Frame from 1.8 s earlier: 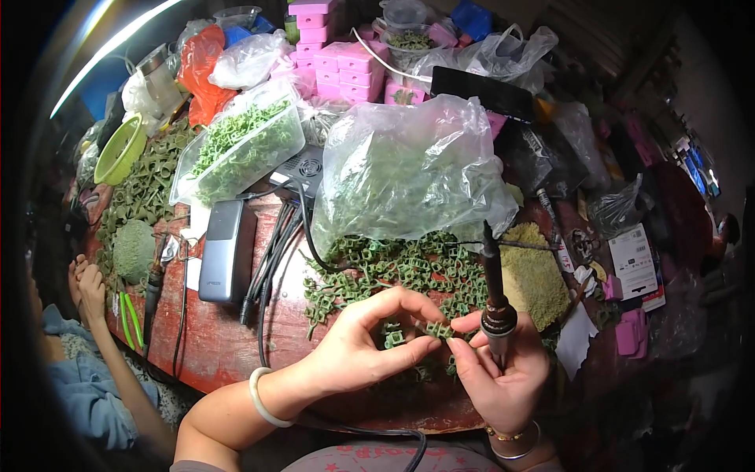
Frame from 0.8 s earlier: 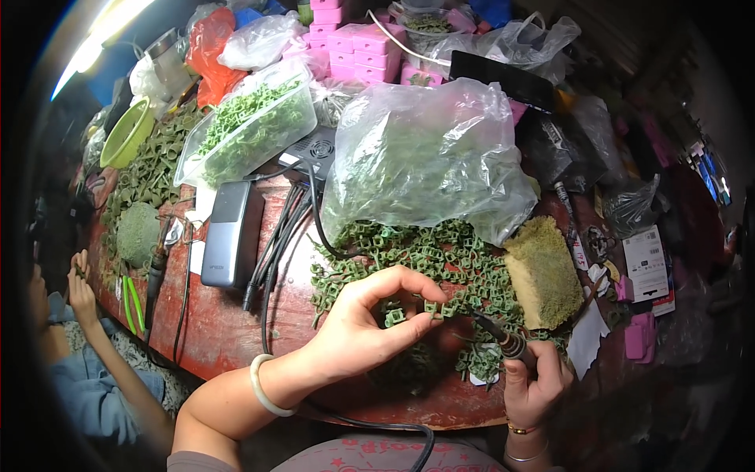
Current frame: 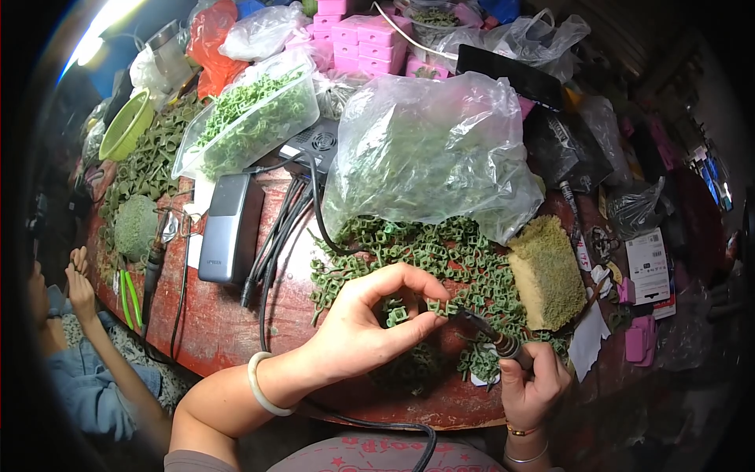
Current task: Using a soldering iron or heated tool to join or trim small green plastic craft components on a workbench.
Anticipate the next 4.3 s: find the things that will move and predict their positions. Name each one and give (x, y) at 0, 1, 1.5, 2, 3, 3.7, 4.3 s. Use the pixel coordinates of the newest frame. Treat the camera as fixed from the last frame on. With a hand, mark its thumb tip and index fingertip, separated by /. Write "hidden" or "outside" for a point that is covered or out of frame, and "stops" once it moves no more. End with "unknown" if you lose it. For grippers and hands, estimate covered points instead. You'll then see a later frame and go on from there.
soldering iron: (508, 347) (510, 347) (503, 350) (498, 349) (502, 349) (583, 321) (513, 347)
small green plastic piece: (442, 308) (440, 306) (445, 318) (444, 318) (441, 314) (440, 305) (431, 297)
small green plastic piece: (396, 314) (397, 312) (403, 320) (401, 320) (402, 318) (395, 310) (393, 297)
left hand: (433, 321)/(438, 297) (432, 319)/(437, 296) (431, 326)/(446, 307) (432, 326)/(446, 307) (431, 322)/(444, 302) (434, 317)/(440, 296) (422, 306)/(442, 282)
right hand: (491, 359)/(521, 360) (492, 361)/(522, 359) (488, 365)/(518, 360) (486, 364)/(518, 363) (484, 365)/(518, 359) (577, 334)/(590, 342) (492, 359)/(522, 353)

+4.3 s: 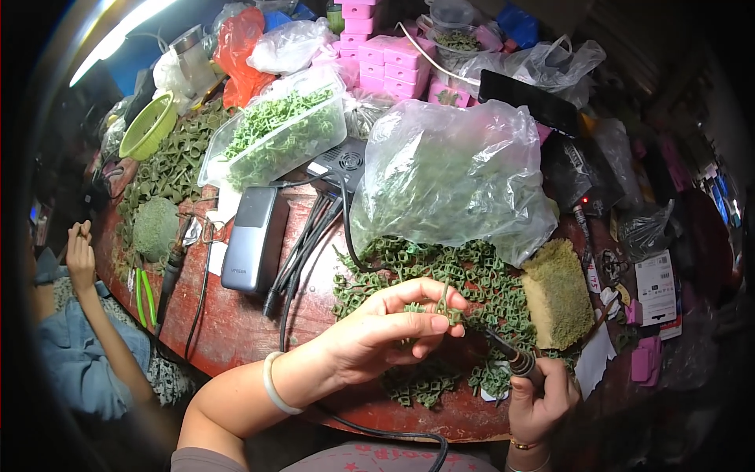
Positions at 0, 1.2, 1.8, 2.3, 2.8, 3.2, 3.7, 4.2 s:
soldering iron: (523, 363) (542, 366) (524, 374) (523, 378) (531, 371) (532, 369) (537, 361) (542, 371)
small green plastic piece: (448, 313) (422, 273) (263, 81) hidden hidden hidden hidden hidden
small green plastic piece: (413, 312) (381, 274) hidden hidden hidden hidden hidden hidden
left hand: (440, 321)/(458, 299) (417, 289)/(423, 266) (269, 83)/(267, 73) unknown
right hand: (503, 374)/(531, 370) (538, 377)/(543, 364) (523, 389)/(532, 372) (522, 388)/(530, 374) (528, 382)/(534, 370) (530, 379)/(535, 368) stops

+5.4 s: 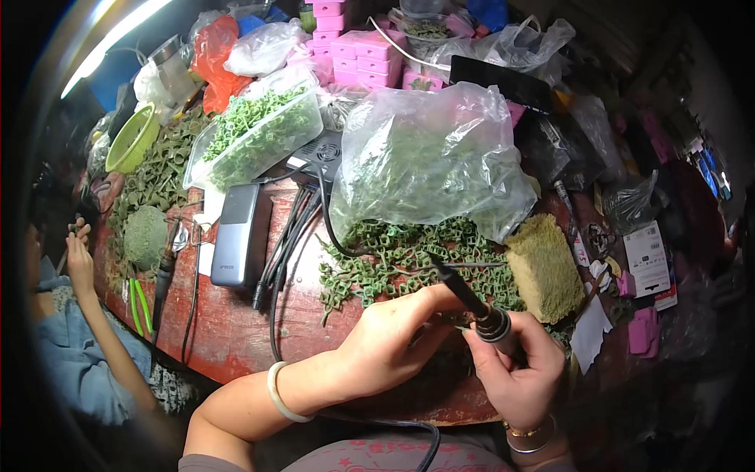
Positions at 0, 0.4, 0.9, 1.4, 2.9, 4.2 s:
soldering iron: (492, 324) (512, 315) (579, 311) (502, 294) (580, 322) (581, 327)
clear plastic bag: (429, 162) (429, 162) (429, 162) (429, 162) (460, 169) (440, 248)
small green plastic piece: (458, 323) (462, 317) (438, 298) (453, 317) hidden hidden
bagful of green plastic pieces: (425, 178) (425, 178) (425, 178) (425, 178) (425, 178) (418, 231)
left hand: (444, 326)/(460, 295) (450, 325)/(459, 304) (439, 310)/(444, 283) (449, 331)/(453, 291) (472, 115)/(433, 101) (504, 382)/(515, 364)
right hand: (469, 340)/(484, 327) (482, 334)/(495, 328) (577, 324)/(587, 324) (474, 331)/(496, 308) (576, 330)/(578, 335) (555, 344)/(561, 352)

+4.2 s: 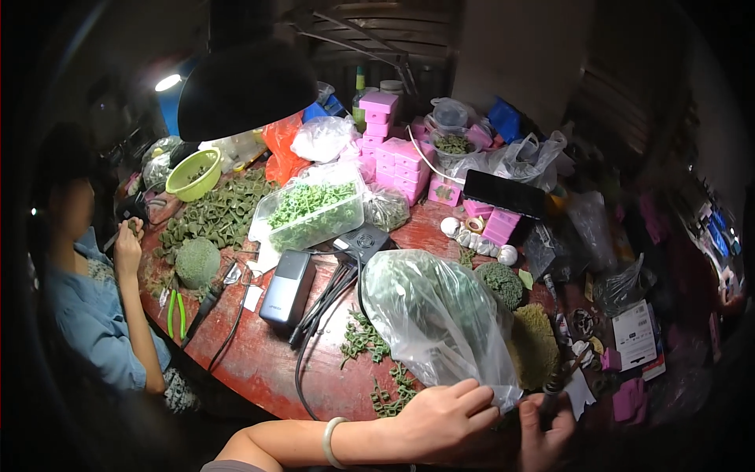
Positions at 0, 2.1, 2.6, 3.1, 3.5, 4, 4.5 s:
soldering iron: (552, 387) (571, 383) (582, 379) (575, 383) (584, 389) (579, 380) (578, 378)
clear plastic bag: (442, 321) (479, 267) (474, 243) (476, 233) (476, 206) (429, 168) (443, 147)
bagful of green plastic pieces: (427, 307) (447, 338) (435, 340) (440, 310) stops
left hand: (478, 424)/(488, 409) (509, 169)/(496, 163) (481, 131)/(474, 135) (487, 134)/(475, 128) (460, 81)/(463, 91) (371, 63)/(386, 66) (358, 59)/(383, 47)
right hand: (528, 400)/(533, 408) (552, 399)/(550, 401) (557, 393)/(555, 395) (564, 392)/(559, 392) stops

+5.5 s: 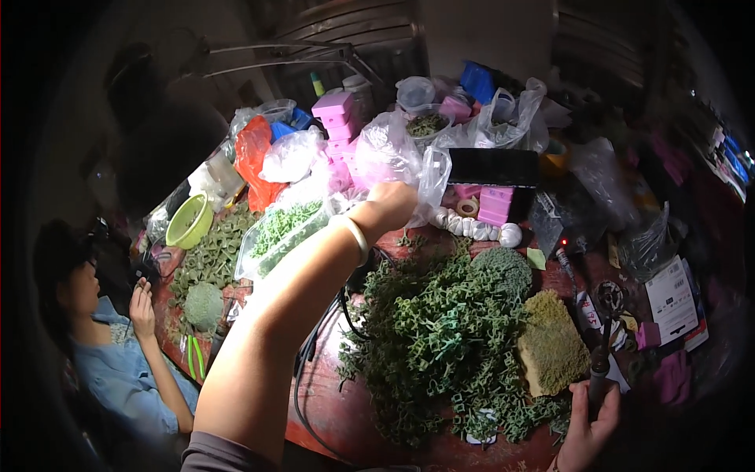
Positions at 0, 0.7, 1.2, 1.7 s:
soldering iron: (599, 363) (576, 385) (503, 401) (513, 393)
clear plastic bag: (399, 159) (395, 183) stops
left hand: (398, 207)/(403, 207) (407, 311)/(402, 289) unknown
right hand: (581, 386)/(584, 389) (558, 405)/(562, 404) (471, 424)/(488, 413) (484, 412)/(492, 407)

